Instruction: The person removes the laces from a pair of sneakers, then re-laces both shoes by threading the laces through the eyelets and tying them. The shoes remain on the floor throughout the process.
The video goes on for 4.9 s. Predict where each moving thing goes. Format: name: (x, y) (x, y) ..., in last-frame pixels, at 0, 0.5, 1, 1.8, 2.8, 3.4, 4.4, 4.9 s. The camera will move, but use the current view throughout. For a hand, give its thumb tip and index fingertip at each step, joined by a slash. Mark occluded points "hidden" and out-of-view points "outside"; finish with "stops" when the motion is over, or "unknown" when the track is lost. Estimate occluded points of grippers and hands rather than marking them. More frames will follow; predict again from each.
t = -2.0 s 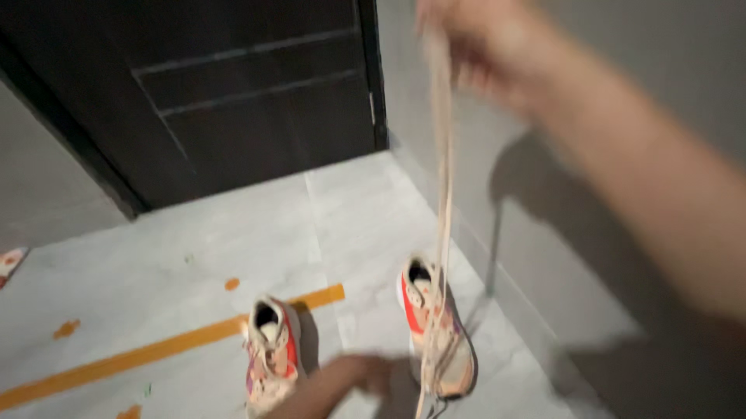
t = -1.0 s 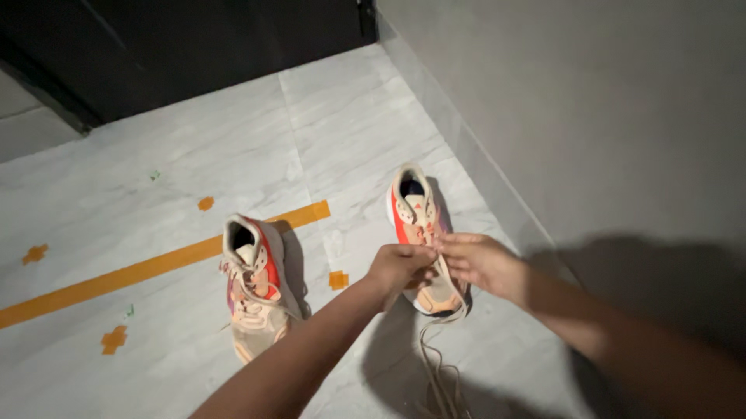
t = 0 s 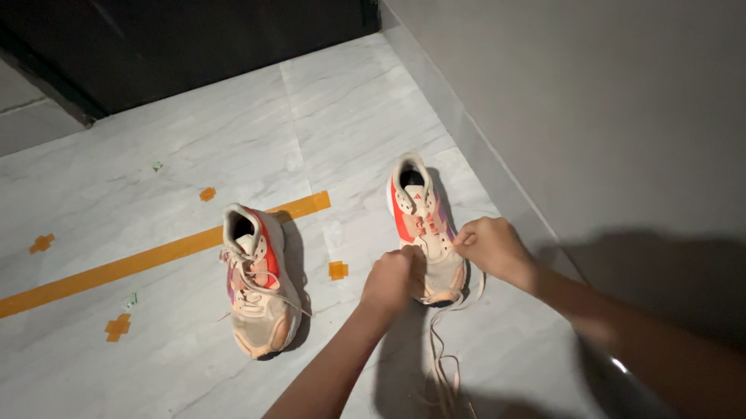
long cream shoelace: (438, 317) (435, 321) (438, 328) (435, 328) (452, 309) (467, 304) (461, 316) (465, 314)
left hand: (416, 267)/(417, 263) (427, 266)/(429, 266) (430, 282)/(432, 263) (428, 271)/(431, 265) (437, 235)/(436, 241) (444, 234)/(445, 239) (445, 235)/(447, 239) (446, 239)/(445, 230)
right hand: (458, 245)/(458, 241) (456, 249)/(456, 246) (457, 254)/(455, 251) (451, 253)/(446, 252) (450, 235)/(454, 228) (465, 239)/(466, 236) stops

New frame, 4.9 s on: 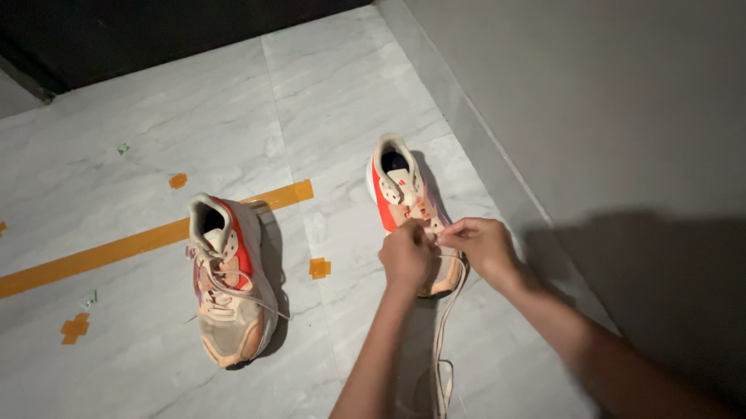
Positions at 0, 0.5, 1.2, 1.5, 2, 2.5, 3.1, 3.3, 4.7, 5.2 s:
left hand: (426, 232)/(425, 223) (426, 228)/(429, 223) (419, 224)/(417, 221) (404, 235)/(398, 226) (399, 242)/(397, 232) (373, 229)/(372, 217) (425, 225)/(427, 220) (427, 227)/(431, 221) (428, 228)/(422, 222) (429, 223)/(425, 218)
right hand: (442, 238)/(443, 234) (434, 235)/(444, 215) (432, 223)/(430, 196) (426, 236)/(423, 231) (421, 237)/(418, 232) (441, 221)/(436, 219) (449, 223)/(444, 214) (451, 227)/(444, 217) (439, 237)/(440, 233) (444, 238)/(443, 235)

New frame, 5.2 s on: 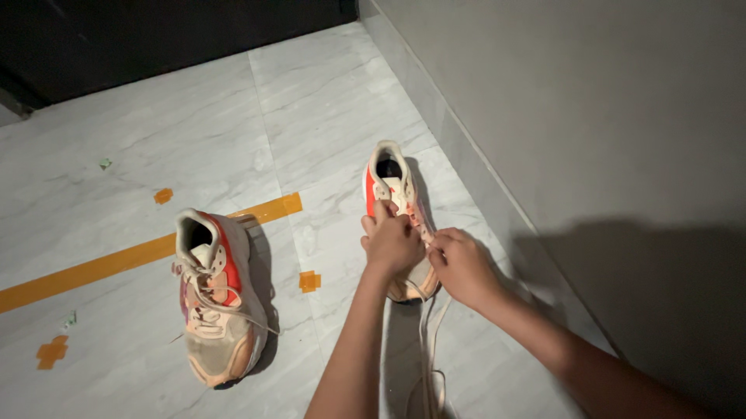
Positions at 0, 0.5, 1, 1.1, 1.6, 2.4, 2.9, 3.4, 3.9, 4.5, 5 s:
left hand: (417, 235)/(413, 230) (400, 225)/(401, 220) (383, 225)/(390, 210) (381, 238)/(384, 224) (387, 256)/(385, 259) (385, 255)/(383, 253) (410, 259)/(383, 251) (410, 262)/(388, 254) (414, 260)/(389, 250) (401, 228)/(397, 227) (401, 227)/(392, 228)
right hand: (433, 249)/(432, 247) (432, 249)/(435, 249) (434, 243)/(433, 234) (426, 248)/(421, 242) (406, 253)/(399, 247) (406, 245)/(399, 238) (408, 250)/(404, 240) (426, 238)/(411, 231) (424, 221)/(422, 219) (411, 225)/(398, 208) (404, 224)/(404, 216)

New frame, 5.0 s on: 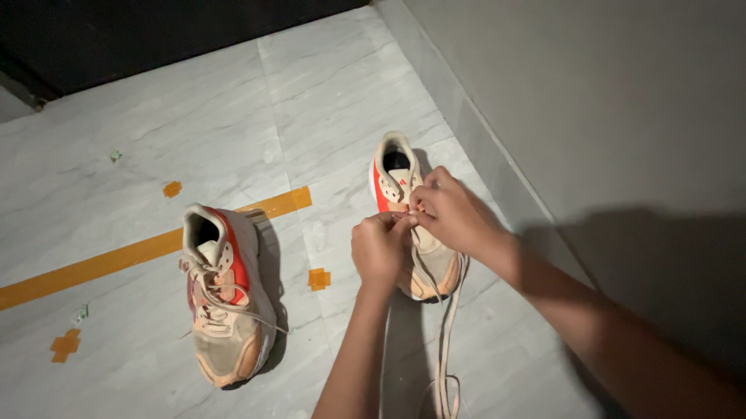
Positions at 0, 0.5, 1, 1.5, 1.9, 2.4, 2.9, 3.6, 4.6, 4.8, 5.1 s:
peach and orange sneaker: (416, 218) (416, 218) (418, 216) (411, 222) (421, 214) (421, 224) (391, 206) (411, 220) (395, 213) (385, 213) (386, 210)
long cream shoelace: (449, 311) (447, 311) (447, 313) (449, 329) (422, 214) (397, 73) (405, 68) (415, 61) hidden hidden hidden
left hand: (414, 220)/(405, 221) (426, 213)/(418, 216) (430, 213)/(419, 222) (421, 211)/(412, 216) (400, 113)/(388, 121) outside unknown
right hand: (418, 217)/(418, 208) (428, 205)/(423, 203) (441, 213)/(437, 212) (429, 283)/(433, 274) (426, 305)/(433, 295) (417, 308)/(431, 301) (423, 320)/(428, 270) (429, 270)/(438, 262) (414, 257)/(418, 251) (415, 264)/(419, 260) (416, 264)/(411, 251)

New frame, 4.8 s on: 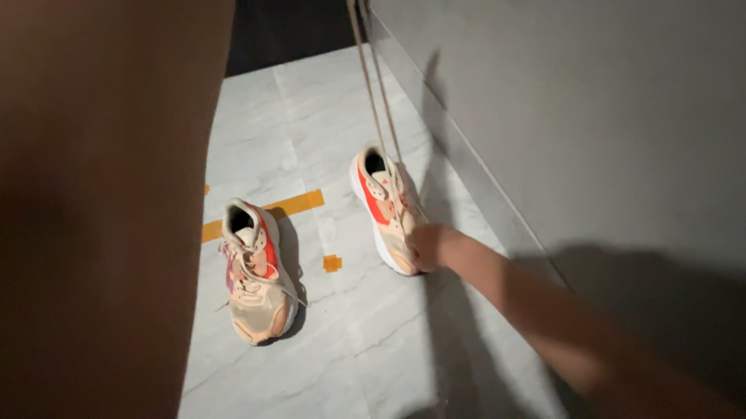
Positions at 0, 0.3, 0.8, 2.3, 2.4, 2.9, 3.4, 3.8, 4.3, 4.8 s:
long cream shoelace: hidden hidden (360, 131) (397, 168) (396, 168) (398, 173) (396, 168) (387, 178) (391, 182) (395, 186)
right hand: (415, 254)/(418, 252) (416, 254)/(411, 244) (405, 200)/(407, 191) (408, 183)/(402, 171) (407, 181)/(402, 168) (403, 176)/(406, 170) (398, 228)/(402, 218) (400, 206)/(406, 208) (394, 219)/(400, 219) (399, 236)/(399, 228)

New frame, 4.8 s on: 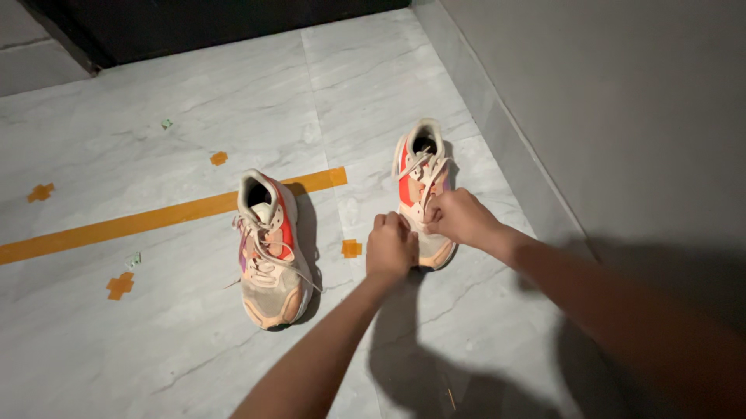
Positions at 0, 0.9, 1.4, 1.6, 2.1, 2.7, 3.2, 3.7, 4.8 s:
left hand: (413, 235)/(402, 227) (427, 228)/(423, 234) (421, 235)/(415, 231) (423, 237)/(413, 233) (422, 237)/(409, 228) (419, 237)/(407, 226) (420, 241)/(406, 229) (426, 207)/(422, 203) (423, 192)/(416, 196)
right hand: (428, 229)/(429, 220) (424, 215)/(425, 220) (423, 211)/(424, 218) (420, 212)/(426, 222) (427, 201)/(429, 207) (429, 197)/(434, 202) (448, 175)/(445, 184) (451, 209)/(446, 186) (456, 186)/(454, 194)

